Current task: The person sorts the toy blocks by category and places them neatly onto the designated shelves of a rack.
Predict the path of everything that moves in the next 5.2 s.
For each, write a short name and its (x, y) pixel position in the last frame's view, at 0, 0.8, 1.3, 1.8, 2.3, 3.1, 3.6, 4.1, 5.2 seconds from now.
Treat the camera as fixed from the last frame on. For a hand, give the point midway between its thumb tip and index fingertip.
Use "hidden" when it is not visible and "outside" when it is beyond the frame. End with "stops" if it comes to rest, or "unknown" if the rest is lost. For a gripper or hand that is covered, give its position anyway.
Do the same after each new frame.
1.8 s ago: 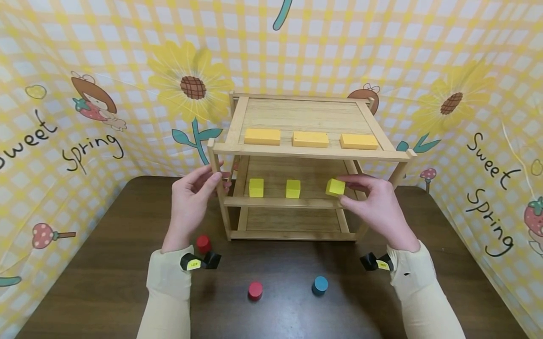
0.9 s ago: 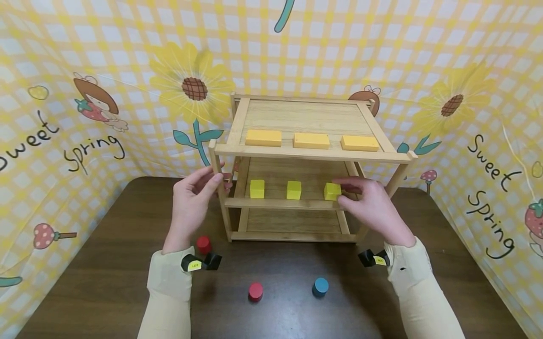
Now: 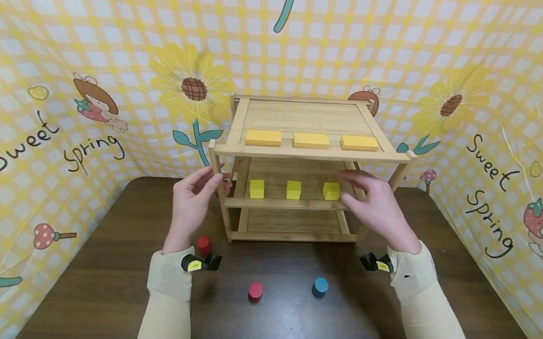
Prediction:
blue cylinder: (321, 287) (321, 287) (321, 287) (321, 287) (321, 287) (321, 287) (320, 286) (320, 285) (310, 270)
right hand: (330, 183) (336, 195) (335, 212) (329, 228) (321, 243) (311, 279) (311, 284) (310, 284) (299, 268)

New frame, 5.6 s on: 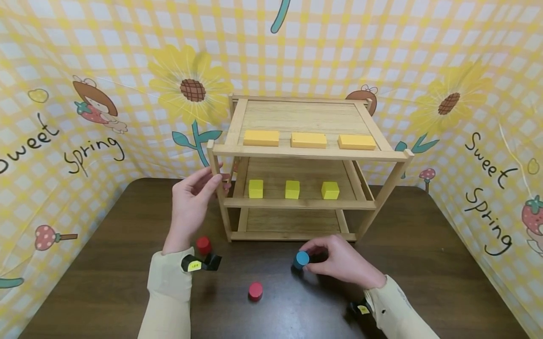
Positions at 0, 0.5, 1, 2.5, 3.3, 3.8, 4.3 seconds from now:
blue cylinder: (301, 260) (292, 251) (281, 245) (266, 232) (263, 224) stops
right hand: (291, 260) (283, 251) (272, 245) (257, 231) (254, 224) stops

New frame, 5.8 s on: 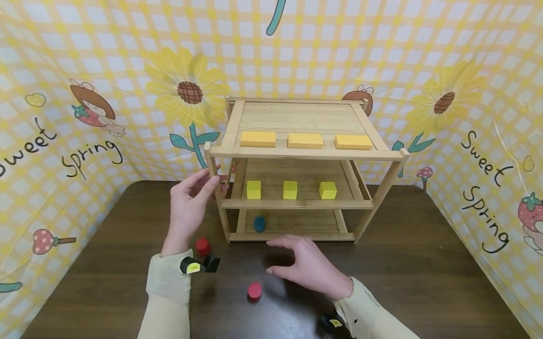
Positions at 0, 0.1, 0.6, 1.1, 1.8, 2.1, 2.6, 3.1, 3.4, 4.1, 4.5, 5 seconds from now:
red cylinder: (255, 291) (255, 291) (255, 291) (255, 291) (255, 291) (255, 289) (259, 284) (264, 277) (267, 271) (273, 262) (275, 257) (280, 252)
right hand: (258, 255) (257, 258) (254, 280) (246, 293) (243, 290) (244, 288) (248, 283) (253, 276) (257, 269) (262, 260) (265, 256) (269, 251)

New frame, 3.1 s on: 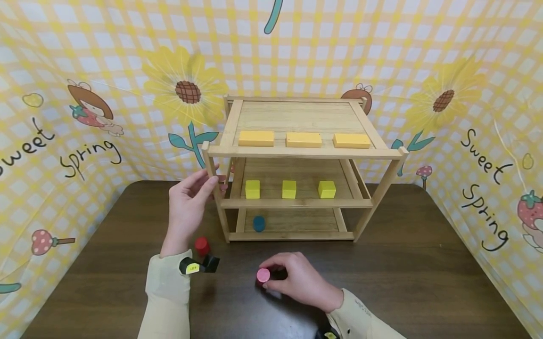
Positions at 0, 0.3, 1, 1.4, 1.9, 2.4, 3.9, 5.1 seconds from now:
red cylinder: (263, 276) (266, 271) (272, 261) (274, 257) (279, 251) (283, 247) (290, 235) (290, 223)
right hand: (252, 275) (257, 269) (262, 259) (264, 255) (268, 250) (272, 246) (279, 235) (280, 222)

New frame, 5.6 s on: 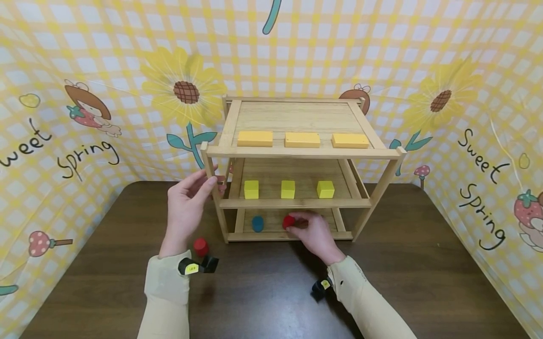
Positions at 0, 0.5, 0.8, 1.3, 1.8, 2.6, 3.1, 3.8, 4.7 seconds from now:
left hand: (208, 173) (208, 173) (208, 172) (208, 173) (207, 173) (208, 173) (208, 173) (208, 173) (200, 182)
right hand: (279, 221) (280, 220) (284, 223) (296, 228) (324, 210) (389, 181) (383, 173) (372, 172) (372, 171)

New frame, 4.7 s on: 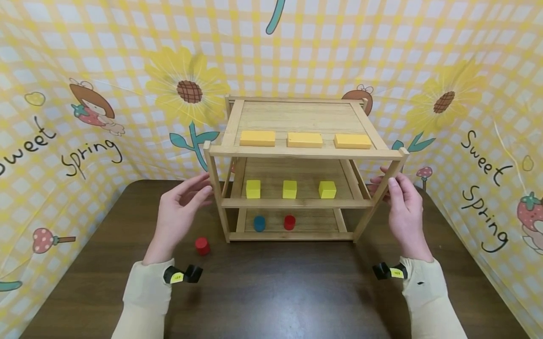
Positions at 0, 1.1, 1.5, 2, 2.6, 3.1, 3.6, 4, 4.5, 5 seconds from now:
red cylinder: (202, 246) (202, 246) (202, 246) (202, 246) (203, 245) (203, 244) (203, 244) (206, 243) (210, 244) (216, 244)
left hand: (202, 181) (198, 204) (197, 218) (199, 236) (199, 240) (199, 241) (199, 242) (201, 241) (205, 242) (212, 244)

